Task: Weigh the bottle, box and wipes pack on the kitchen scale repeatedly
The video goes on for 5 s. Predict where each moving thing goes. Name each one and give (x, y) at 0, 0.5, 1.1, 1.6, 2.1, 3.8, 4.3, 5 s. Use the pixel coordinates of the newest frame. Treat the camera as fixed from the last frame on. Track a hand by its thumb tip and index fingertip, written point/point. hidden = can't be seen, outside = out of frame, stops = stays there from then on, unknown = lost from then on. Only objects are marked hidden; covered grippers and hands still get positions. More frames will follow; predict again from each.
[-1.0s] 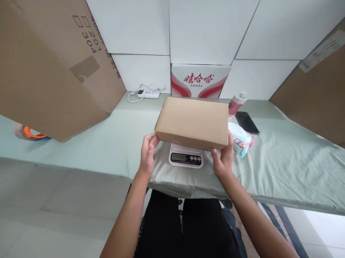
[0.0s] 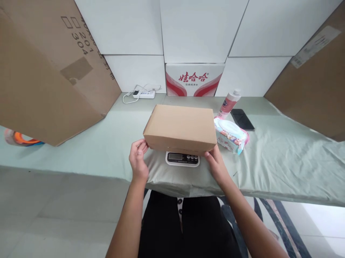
small brown cardboard box: (181, 128) (177, 125) (177, 125) (176, 122) (179, 122) (175, 97) stops
pink and white bottle: (229, 105) (229, 105) (229, 105) (229, 105) (229, 105) (229, 105) (226, 104) (174, 114)
left hand: (140, 148)/(144, 141) (139, 145)/(142, 137) (171, 163)/(165, 148) (159, 154)/(148, 139) (157, 140)/(150, 128) (160, 103)/(155, 100) (158, 103)/(154, 101) unknown
right hand: (204, 151)/(207, 133) (198, 143)/(198, 129) (200, 142)/(204, 126) (201, 138)/(209, 117) (201, 136)/(208, 115) (209, 84)/(211, 72) (223, 99)/(234, 92) (166, 113)/(169, 101)

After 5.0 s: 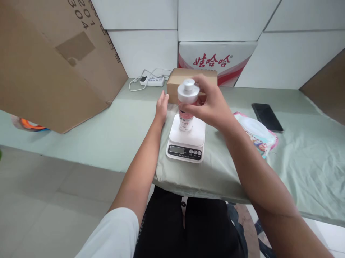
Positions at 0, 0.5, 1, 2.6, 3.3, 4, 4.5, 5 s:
pink and white bottle: (187, 108) (189, 110) (189, 109) (258, 86) (256, 96) (252, 93) stops
pack of wet wipes: (256, 135) (256, 135) (256, 135) (256, 135) (256, 135) (245, 134) (218, 117) (187, 124)
right hand: (178, 106)/(182, 90) (183, 112)/(189, 97) (225, 76)/(220, 67) (255, 87)/(271, 71) (250, 95)/(269, 83) (234, 134)/(241, 116) (212, 120)/(208, 99) (186, 130)/(176, 111)

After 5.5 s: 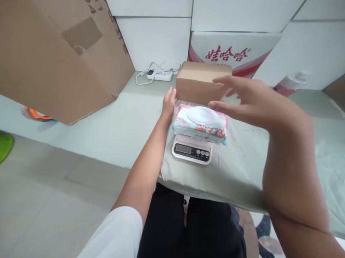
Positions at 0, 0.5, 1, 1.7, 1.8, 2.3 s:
pack of wet wipes: (200, 123) (199, 123) (220, 123) (286, 143) (292, 146) (292, 146)
right hand: (209, 106)/(209, 83) (189, 133)/(184, 105) (209, 120)/(203, 103) (262, 127)/(286, 116) (247, 117)/(268, 99) (222, 87)/(226, 73)

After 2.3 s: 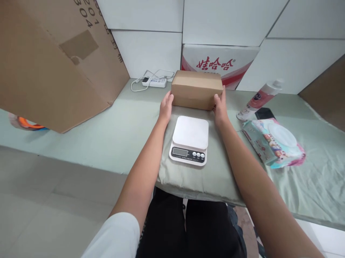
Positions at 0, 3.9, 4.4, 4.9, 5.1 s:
pack of wet wipes: (274, 143) (274, 143) (266, 141) (251, 131) (214, 122)
left hand: (174, 92)/(173, 89) (172, 94)/(171, 90) (169, 93)/(170, 90) (167, 96)/(169, 91) (167, 96)/(168, 92)
right hand: (212, 94)/(215, 82) (233, 87)/(244, 69) (254, 138)/(279, 122) (245, 127)/(242, 111) (209, 123)/(205, 99)

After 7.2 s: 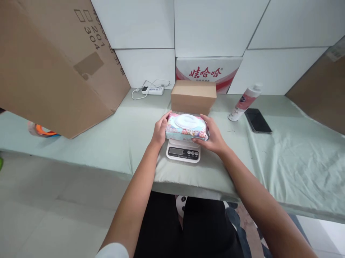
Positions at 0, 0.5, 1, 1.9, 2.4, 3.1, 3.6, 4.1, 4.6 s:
pink and white bottle: (245, 102) (245, 102) (245, 102) (230, 101) (220, 101) (193, 114) (192, 114) (230, 89) (248, 95)
pack of wet wipes: (187, 127) (227, 137) (272, 145) (266, 146) stops
left hand: (165, 116)/(173, 112) (203, 109)/(216, 110) (256, 117)/(255, 117) (150, 111)/(150, 108) (153, 111)/(152, 107) stops
right hand: (192, 140)/(199, 115) (225, 152)/(244, 122) (264, 151)/(289, 142) unknown

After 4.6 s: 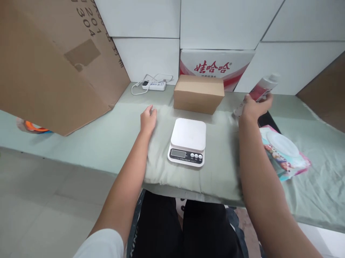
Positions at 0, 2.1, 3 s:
small brown cardboard box: (198, 94) (199, 115) (198, 118)
pink and white bottle: (258, 95) (251, 98) (251, 98)
left hand: (155, 110)/(155, 105) (157, 137)/(157, 127) (158, 136)/(159, 126)
right hand: (244, 100)/(260, 90) (217, 143)/(239, 118) (217, 139)/(232, 119)

